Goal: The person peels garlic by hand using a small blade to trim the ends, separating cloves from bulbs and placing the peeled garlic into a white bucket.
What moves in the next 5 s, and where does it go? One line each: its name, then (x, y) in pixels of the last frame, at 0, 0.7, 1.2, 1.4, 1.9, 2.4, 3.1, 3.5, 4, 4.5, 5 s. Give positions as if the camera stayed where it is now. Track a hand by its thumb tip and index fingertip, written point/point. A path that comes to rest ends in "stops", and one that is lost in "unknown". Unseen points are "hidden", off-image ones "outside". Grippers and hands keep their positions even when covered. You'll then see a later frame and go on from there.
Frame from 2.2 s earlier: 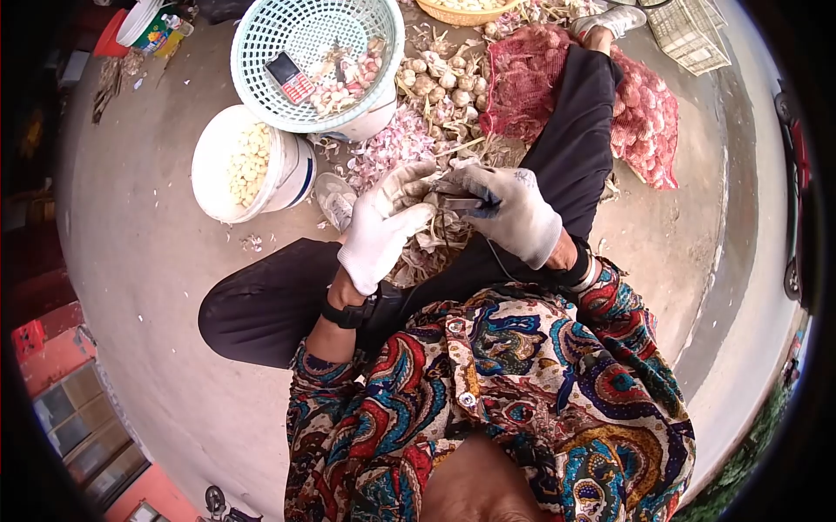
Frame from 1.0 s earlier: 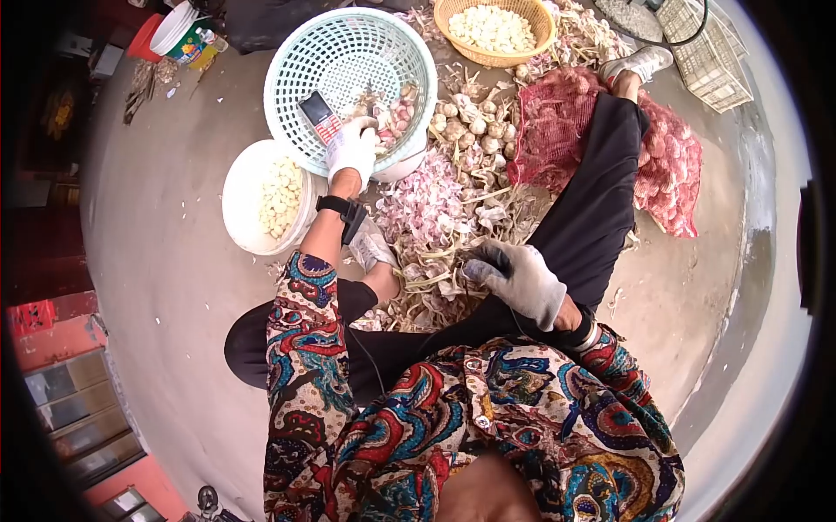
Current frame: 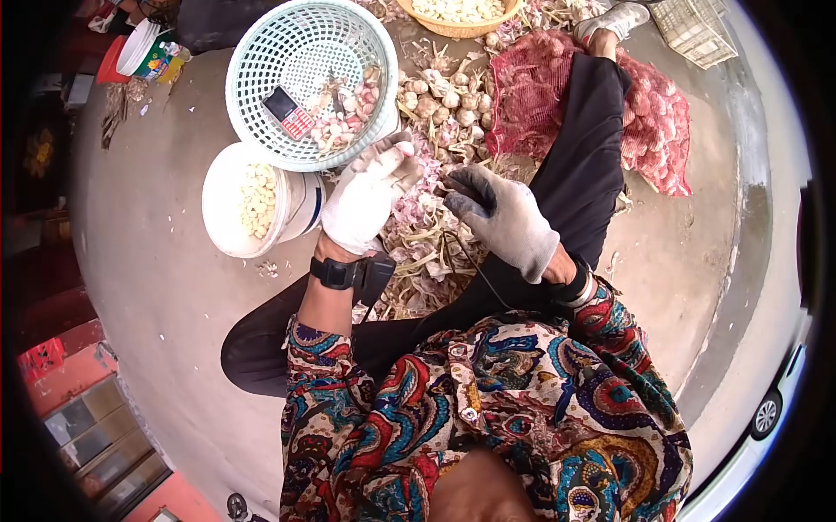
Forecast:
small metal blade: (455, 185) (454, 216) (454, 211) (452, 216) (453, 221) (463, 205) (451, 222) (464, 227) (452, 228) (466, 206) (463, 201)
garlic clove: (404, 149) (431, 219) (430, 213) (431, 218) (434, 219) (421, 212) (433, 224) (433, 225) (436, 231) (422, 223) (429, 223)
left hand: (390, 154)/(398, 142) (423, 226)/(435, 199) (418, 221)/(429, 200) (424, 227)/(432, 205) (425, 227)/(431, 206) (409, 215)/(420, 201) (431, 231)/(438, 212) (429, 232)/(435, 213) (434, 236)/(446, 214) (418, 229)/(424, 205) (419, 228)/(426, 204)
right hand: (453, 202)/(455, 179) (455, 230)/(462, 214) (459, 223)/(463, 206) (457, 227)/(459, 216) (457, 227)/(464, 231) (457, 215)/(462, 207) (466, 228)/(475, 228) (474, 231)/(480, 230) (466, 235)/(476, 228) (467, 217)/(479, 221) (443, 220)/(446, 223)

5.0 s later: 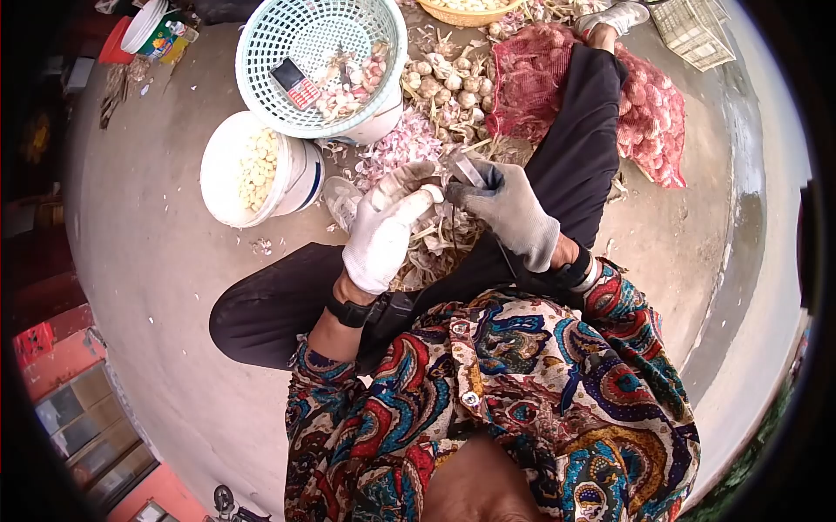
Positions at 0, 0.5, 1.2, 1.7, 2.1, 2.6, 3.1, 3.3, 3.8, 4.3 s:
small metal blade: (468, 171) (466, 160) (465, 173) (458, 141) (454, 165) (453, 188) (452, 188) (460, 194) stops
garlic clove: hidden hidden hidden (402, 105) (431, 176) (427, 190) (429, 191) (438, 197) (432, 194) (436, 200)
left hand: (422, 196)/(429, 173) (256, 179)/(269, 155) (365, 75)/(359, 71) (377, 107)/(396, 103) (428, 178)/(434, 157) (416, 200)/(429, 167) (426, 197)/(437, 170) (433, 199)/(440, 178) (422, 193)/(437, 180) (430, 210)/(445, 194)
right hand: (447, 189)/(450, 193) (456, 170)/(460, 184) (468, 182)/(468, 176) (460, 152)/(461, 139) (455, 178)/(459, 163) (456, 202)/(459, 184) (454, 196)/(452, 195) (460, 203)/(466, 208) (466, 210)/(466, 197) (462, 211)/(468, 204)

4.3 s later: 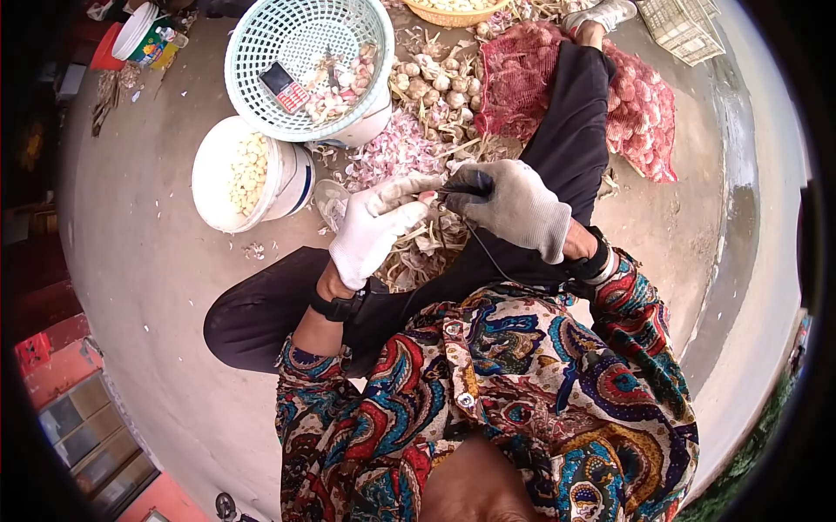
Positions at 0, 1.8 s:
small metal blade: (456, 189) (457, 171)
left hand: (421, 206)/(436, 190) (294, 129)/(303, 111)
right hand: (453, 206)/(458, 200) (438, 179)/(464, 185)

